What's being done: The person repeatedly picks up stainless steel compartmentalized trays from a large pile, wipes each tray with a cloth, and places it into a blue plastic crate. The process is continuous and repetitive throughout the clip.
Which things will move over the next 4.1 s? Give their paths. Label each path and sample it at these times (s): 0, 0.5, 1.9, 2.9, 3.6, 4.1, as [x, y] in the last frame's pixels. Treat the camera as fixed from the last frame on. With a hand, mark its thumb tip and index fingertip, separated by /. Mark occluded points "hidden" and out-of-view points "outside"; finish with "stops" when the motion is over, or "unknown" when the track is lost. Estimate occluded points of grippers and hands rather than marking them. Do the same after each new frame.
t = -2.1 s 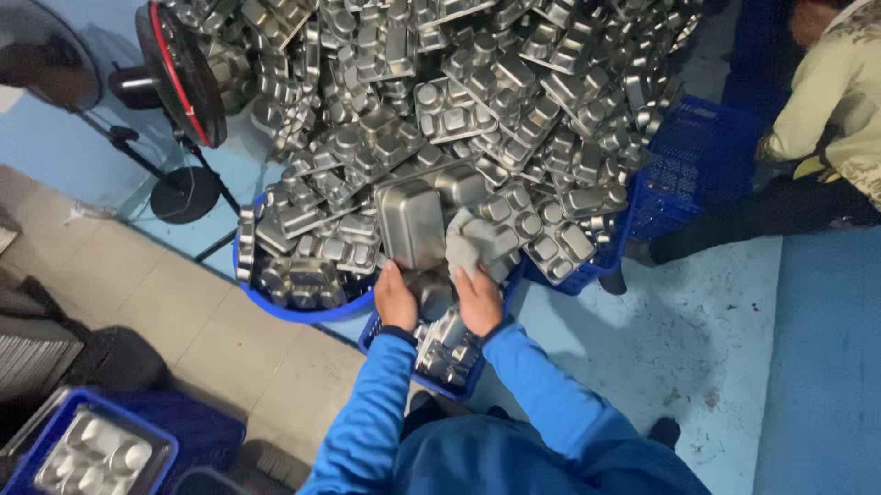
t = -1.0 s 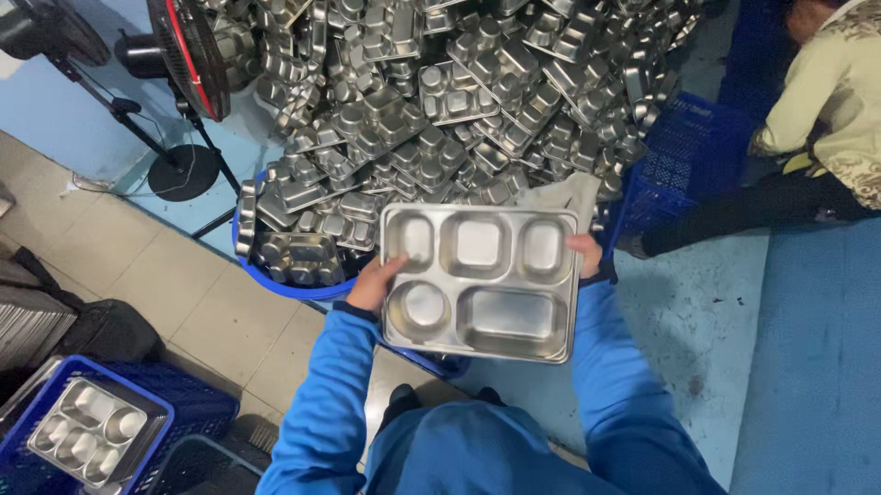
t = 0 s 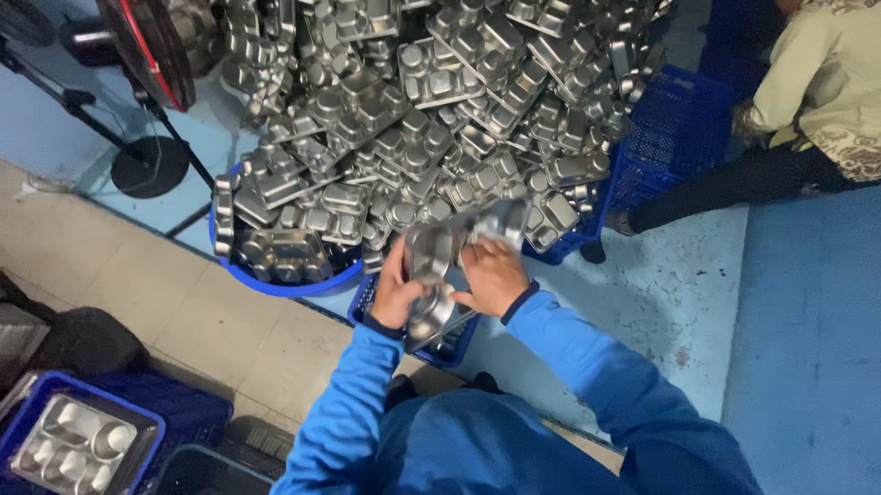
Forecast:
steel compartment tray: [457, 268] [447, 261] [457, 233] [443, 248] [475, 217] [457, 171]
light gray wiping cloth: [493, 237] [519, 209] [513, 237] [492, 304] [483, 280] [452, 233]
left hand: [421, 288]/[419, 228] [392, 284]/[396, 248] [388, 277]/[397, 252] [378, 287]/[377, 256] [422, 263]/[416, 213] [391, 202]/[405, 187]
right hand: [454, 294]/[469, 252] [500, 239]/[519, 200] [485, 254]/[522, 210] [505, 317]/[485, 285] [494, 288]/[490, 254] [455, 290]/[443, 240]

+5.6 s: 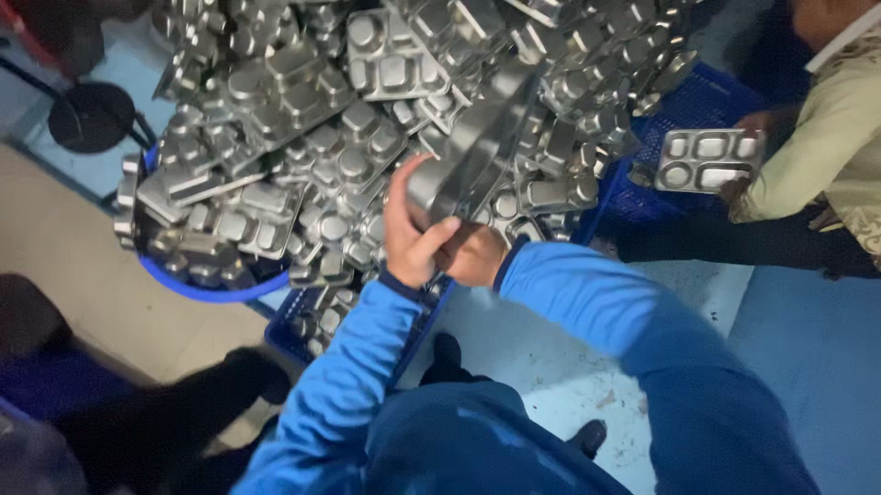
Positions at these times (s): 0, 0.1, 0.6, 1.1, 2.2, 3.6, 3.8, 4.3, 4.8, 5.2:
steel compartment tray: [472, 148] [467, 133] [460, 120] [424, 126] [416, 160] [298, 209] [265, 265] [242, 384] [40, 441] outside
light gray wiping cloth: hidden hidden [456, 184] [477, 192] [398, 272] [377, 303] [318, 340] [250, 395] [66, 446] [143, 405]
left hand: [456, 221]/[424, 157] [439, 211]/[412, 146] [421, 196]/[399, 127] [314, 190]/[336, 155] [327, 238]/[332, 207] [228, 319]/[233, 289] [203, 368]/[191, 356] [181, 464]/[182, 467] outside [66, 485]/[74, 494]
right hand: [435, 246]/[429, 240] [430, 228]/[426, 222] [431, 210]/[430, 215] [498, 186]/[497, 165] [367, 295]/[393, 272] [355, 269]/[358, 278] [308, 330]/[308, 326] [234, 389]/[234, 385] [35, 439]/[42, 431] [122, 410]/[123, 404]

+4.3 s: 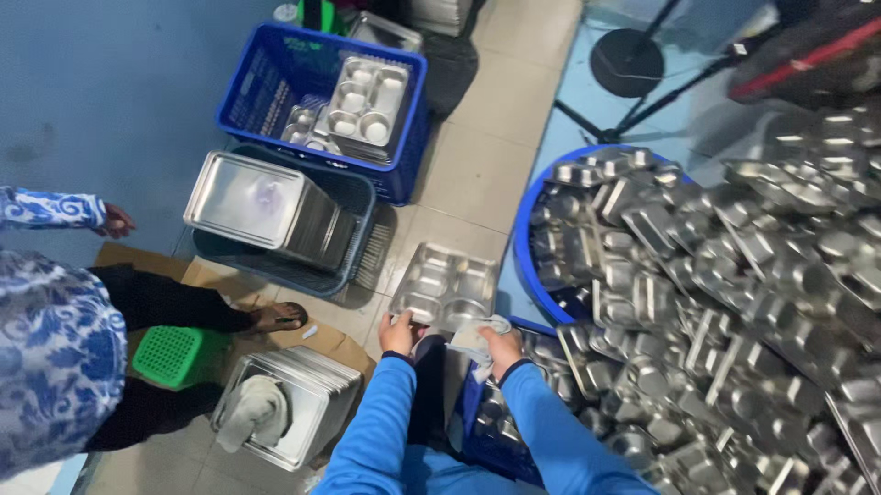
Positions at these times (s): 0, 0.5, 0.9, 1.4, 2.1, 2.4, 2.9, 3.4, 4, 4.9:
steel compartment tray: [446, 289] [371, 158] [350, 103] stops
light gray wiping cloth: [478, 342] [407, 216] [444, 252] [493, 256] [641, 463] outside outside outside outside outside
left hand: [410, 307]/[403, 303] [324, 188]/[299, 189] [376, 223]/[363, 223] [480, 252]/[482, 251] [632, 436]/[638, 434] outside outside outside outside [669, 446]/[649, 422]
right hand: [480, 327]/[480, 322] [411, 195]/[413, 193] [438, 240]/[439, 235] [506, 278]/[504, 241] outside/[671, 460] outside outside outside outside outside

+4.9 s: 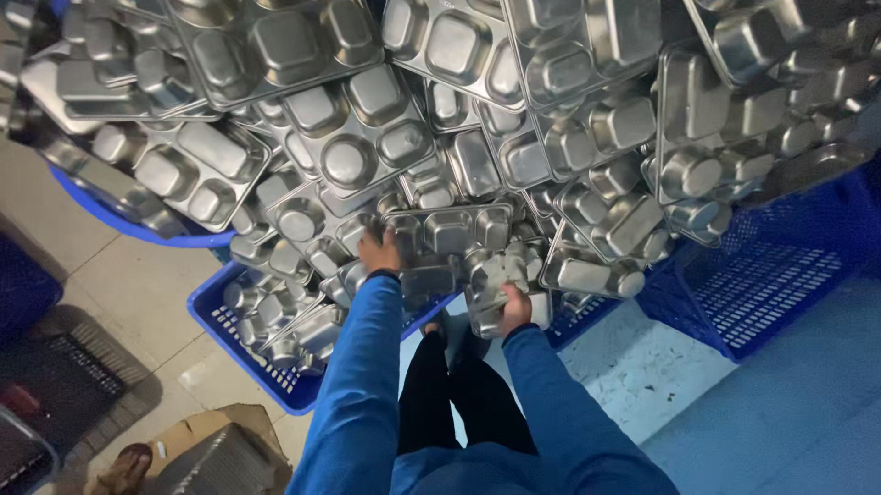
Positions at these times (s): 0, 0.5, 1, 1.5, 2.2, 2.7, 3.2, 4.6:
steel compartment tray: [443, 250] [449, 250] [449, 219] [432, 292] outside [341, 483] [358, 493] outside
light gray wiping cloth: [497, 279] [505, 271] [510, 281] [484, 361] hidden hidden [572, 427] outside
left hand: [391, 221]/[365, 221] [387, 226]/[398, 234] [358, 282]/[365, 266] [326, 461]/[336, 413] outside [162, 457]/[247, 397] [254, 471]/[319, 426] outside/[406, 491]
right hand: [504, 271]/[496, 268] [519, 272]/[514, 256] [519, 277]/[509, 258] [529, 305]/[500, 305] [460, 419]/[403, 400] [514, 309]/[491, 330] outside/[502, 412] outside

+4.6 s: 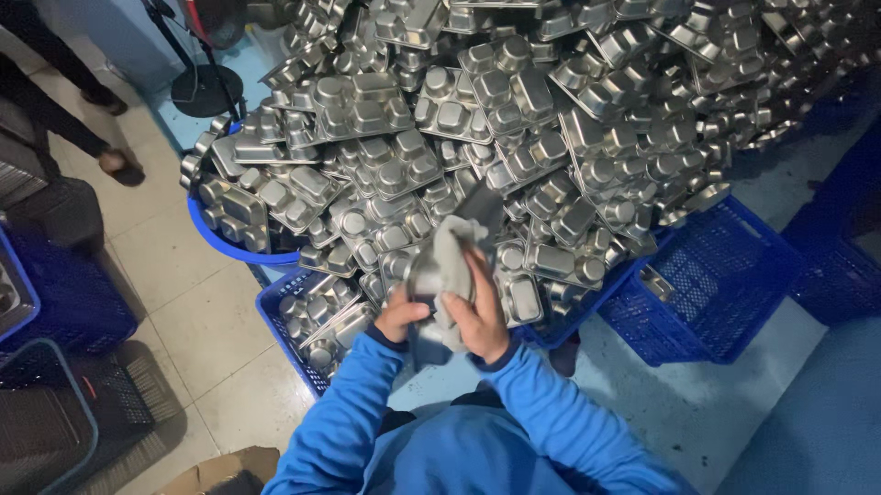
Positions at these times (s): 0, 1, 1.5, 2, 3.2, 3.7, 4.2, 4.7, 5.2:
steel compartment tray: [443, 275] [431, 261] [418, 244] [388, 228] [469, 271] [407, 241] [378, 244] [381, 258] [407, 250]
light gray wiping cloth: [453, 268] [459, 251] [447, 254] [496, 299] [482, 198] [478, 267] [467, 266] [409, 259] [410, 264]
left hand: [422, 312]/[442, 269] [416, 318]/[423, 250] [369, 278]/[406, 252] [318, 274]/[342, 227] [460, 373]/[449, 288] [386, 332]/[427, 286] [324, 284]/[337, 261] [334, 288]/[348, 265] [371, 289]/[368, 240]
right hand: [447, 298]/[456, 249] [467, 268]/[460, 253] [442, 275]/[453, 243] [521, 280]/[508, 278] [491, 192]/[496, 175] [453, 274]/[445, 264] [435, 281]/[477, 254] [401, 264]/[404, 229] [396, 277]/[400, 234]

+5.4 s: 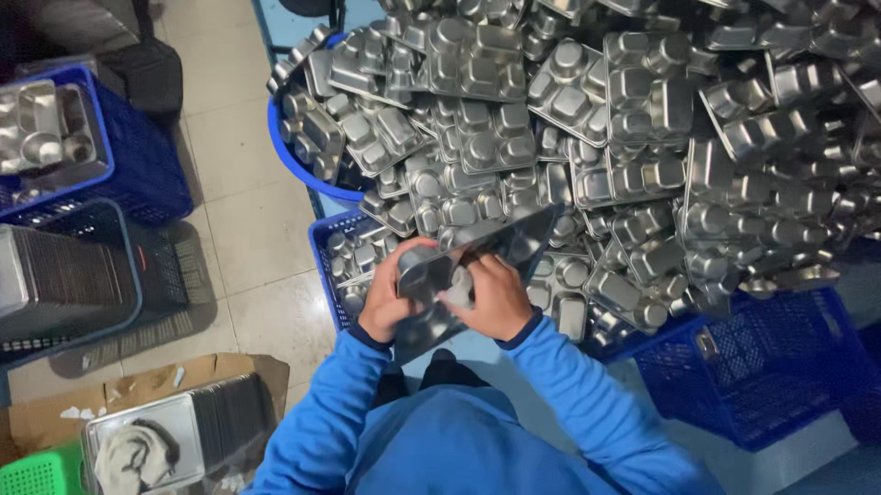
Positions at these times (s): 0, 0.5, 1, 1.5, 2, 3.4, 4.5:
steel compartment tray: [468, 275] [437, 261] [433, 285] [425, 219] [256, 307] outside outside
light gray wiping cloth: [458, 287] [555, 278] [443, 270] [404, 367] [308, 241] [31, 227] [76, 92]
left hand: [416, 309]/[433, 247] [350, 287]/[372, 263] [373, 309]/[379, 255] [382, 296]/[376, 226] [167, 374]/[194, 290] outside outside
right hand: [445, 297]/[465, 266] [565, 241]/[572, 199] [403, 307]/[426, 264] [396, 375]/[396, 329] [316, 293]/[300, 229] [64, 238]/[45, 218] [76, 87]/[94, 94]

